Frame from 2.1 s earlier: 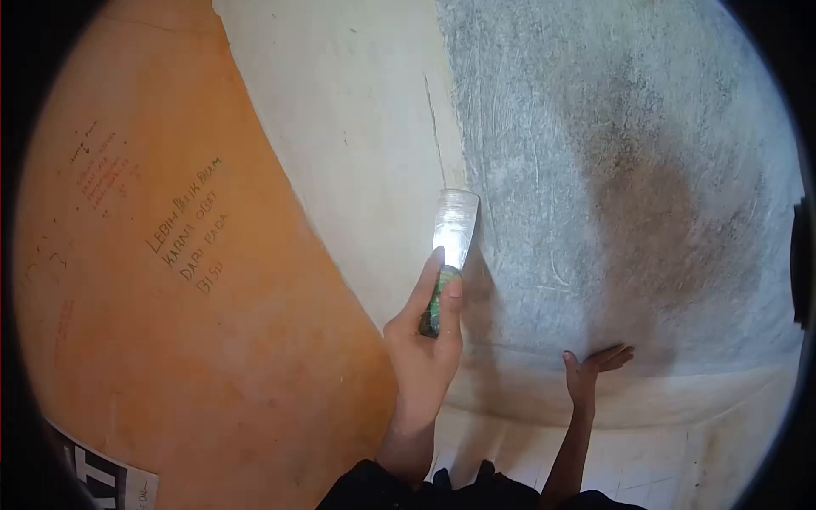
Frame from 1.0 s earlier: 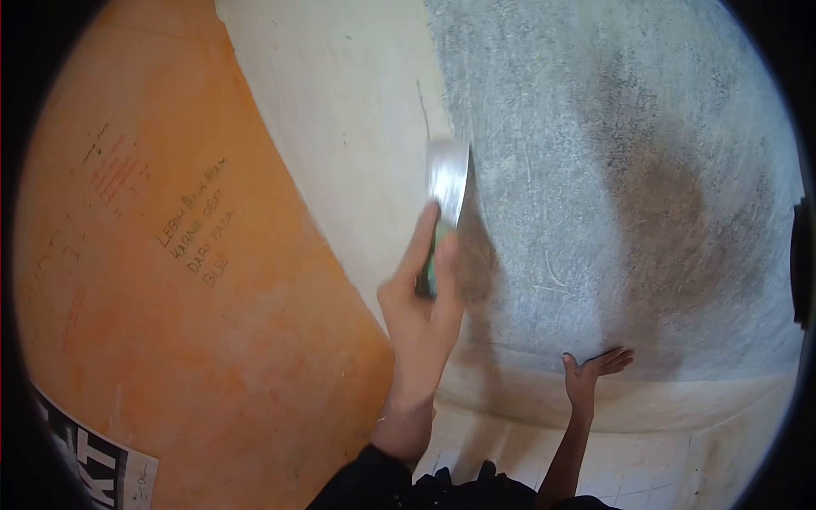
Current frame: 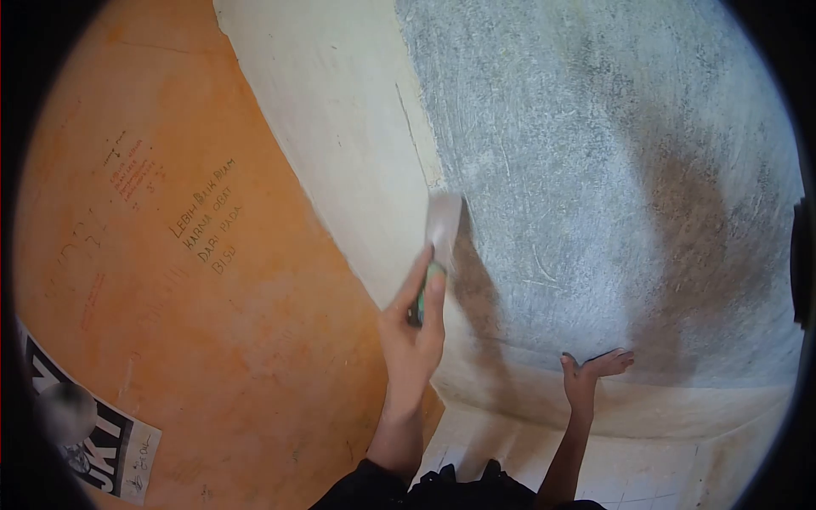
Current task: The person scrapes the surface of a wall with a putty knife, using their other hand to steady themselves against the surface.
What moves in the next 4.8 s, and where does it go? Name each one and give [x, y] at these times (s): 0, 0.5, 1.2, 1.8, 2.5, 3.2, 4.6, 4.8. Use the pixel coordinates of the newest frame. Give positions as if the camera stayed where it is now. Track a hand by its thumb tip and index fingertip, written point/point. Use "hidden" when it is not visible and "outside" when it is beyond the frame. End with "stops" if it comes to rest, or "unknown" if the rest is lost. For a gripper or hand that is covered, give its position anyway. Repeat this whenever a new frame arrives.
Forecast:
putty knife with green handle: [437, 259] [431, 249] [426, 247] [428, 255] [425, 247] [433, 247] [431, 187] [441, 265]
left hand: [440, 284]/[427, 260] [433, 271]/[422, 252] [427, 272]/[414, 244] [427, 269]/[418, 243] [426, 263]/[414, 237] [434, 269]/[421, 238] [435, 214]/[414, 184] [439, 273]/[425, 246]

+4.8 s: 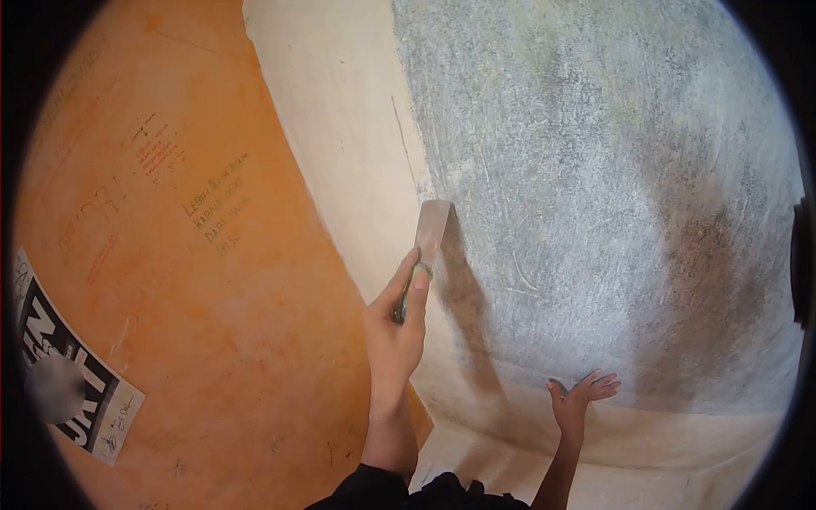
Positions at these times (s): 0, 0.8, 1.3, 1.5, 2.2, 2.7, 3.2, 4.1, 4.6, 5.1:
putty knife with green handle: [423, 263] [417, 250] [413, 250] [408, 239] [410, 248] [410, 252] [409, 246] [416, 250] [406, 247] [410, 233]
left hand: [419, 269]/[410, 245] [417, 264]/[408, 241] [410, 264]/[403, 240] [404, 253]/[398, 230] [407, 259]/[400, 236] [409, 259]/[401, 236] [405, 256]/[397, 233] [416, 252]/[405, 225] [399, 257]/[397, 239] [409, 245]/[399, 220]

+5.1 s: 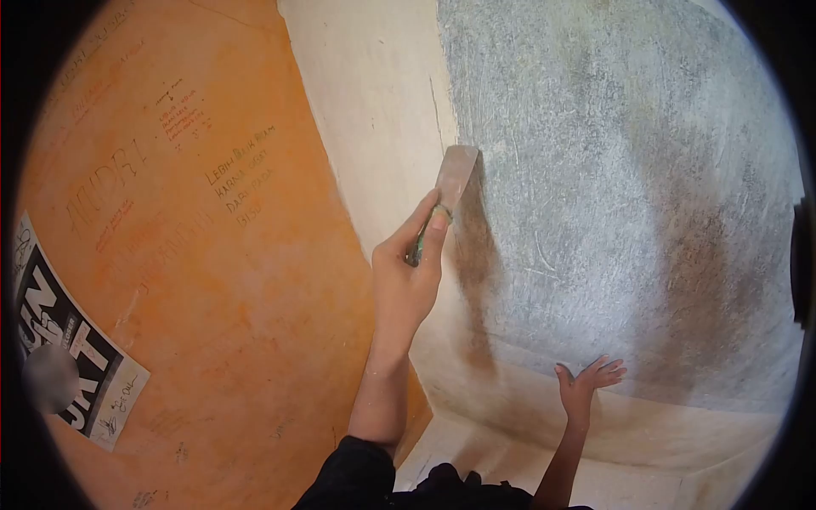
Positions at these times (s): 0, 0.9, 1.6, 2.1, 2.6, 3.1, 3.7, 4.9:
putty knife with green handle: [444, 207] [446, 220] [442, 221] [435, 207] [435, 199] [436, 240] [450, 269] [452, 245]
left hand: [444, 217]/[432, 195] [449, 234]/[435, 213] [440, 224]/[429, 204] [430, 226]/[423, 211] [433, 208]/[423, 190] [436, 251]/[430, 230] [427, 289]/[427, 258] [407, 301]/[387, 280]

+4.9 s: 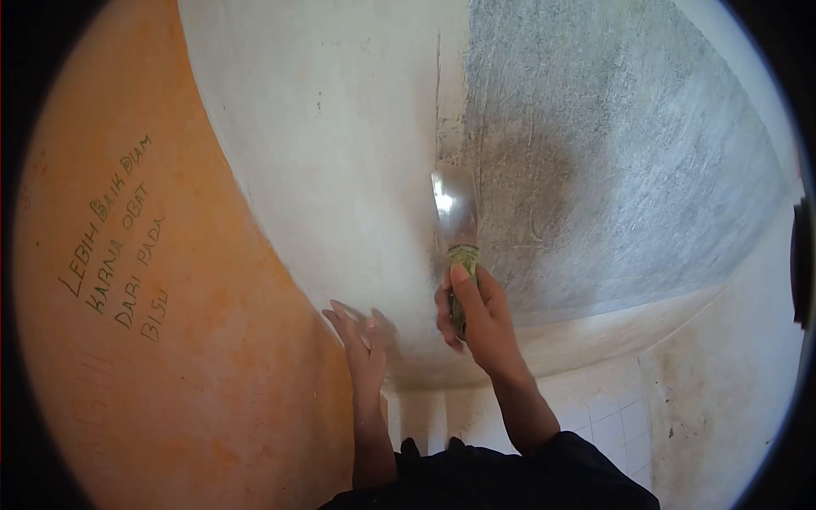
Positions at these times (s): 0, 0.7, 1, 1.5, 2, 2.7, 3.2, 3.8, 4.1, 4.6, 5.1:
putty knife with green handle: [462, 250] [464, 217] [464, 215] [454, 211] [455, 208] [476, 219] [476, 218] [473, 205] [472, 221] [474, 202] [470, 200]
right hand: [461, 262]/[446, 283] [485, 225]/[455, 268] [490, 219]/[453, 265] [480, 219]/[436, 266] [482, 215]/[437, 259] [501, 222]/[462, 268] [498, 223]/[459, 269] [496, 211]/[457, 257] [493, 221]/[455, 267] [500, 213]/[462, 258] [498, 207]/[452, 250]

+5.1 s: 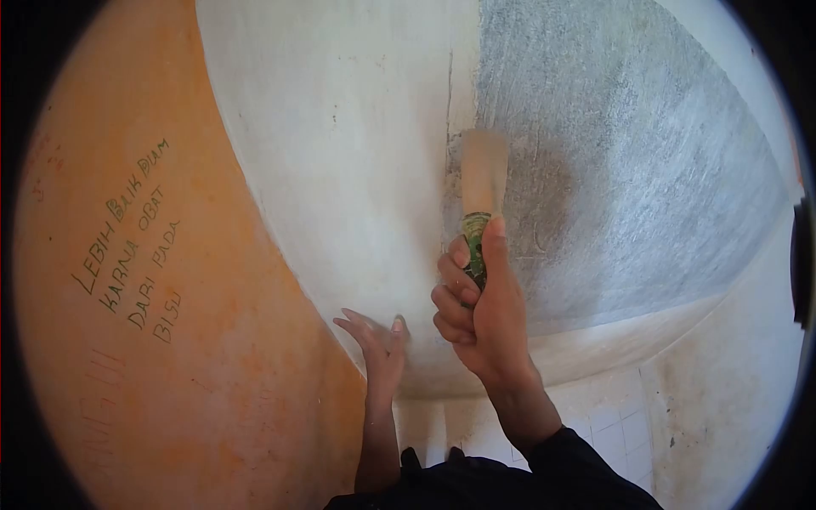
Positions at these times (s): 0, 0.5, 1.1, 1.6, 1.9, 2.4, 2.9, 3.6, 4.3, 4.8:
putty knife with green handle: [479, 213] [483, 212] [486, 210] [489, 208] [483, 209] [477, 212] [465, 222] [466, 223] [466, 212] [466, 201]

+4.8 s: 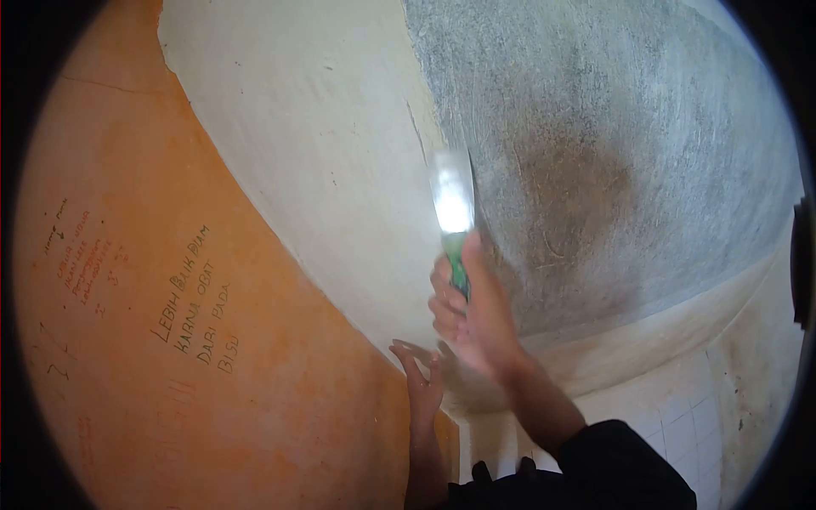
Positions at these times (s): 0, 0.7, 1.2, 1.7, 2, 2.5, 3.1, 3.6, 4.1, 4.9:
putty knife with green handle: [456, 231] [464, 229] [460, 214] [468, 253] [473, 244] [464, 244] [449, 219] [457, 234] [467, 244] [488, 230]
right hand: [476, 234]/[445, 281] [486, 229]/[458, 282] [481, 219]/[454, 273] [487, 256]/[461, 303] [492, 250]/[472, 283] [487, 248]/[459, 292] [475, 222]/[442, 269] [482, 236]/[453, 285] [488, 248]/[472, 288] [478, 246]/[472, 261]

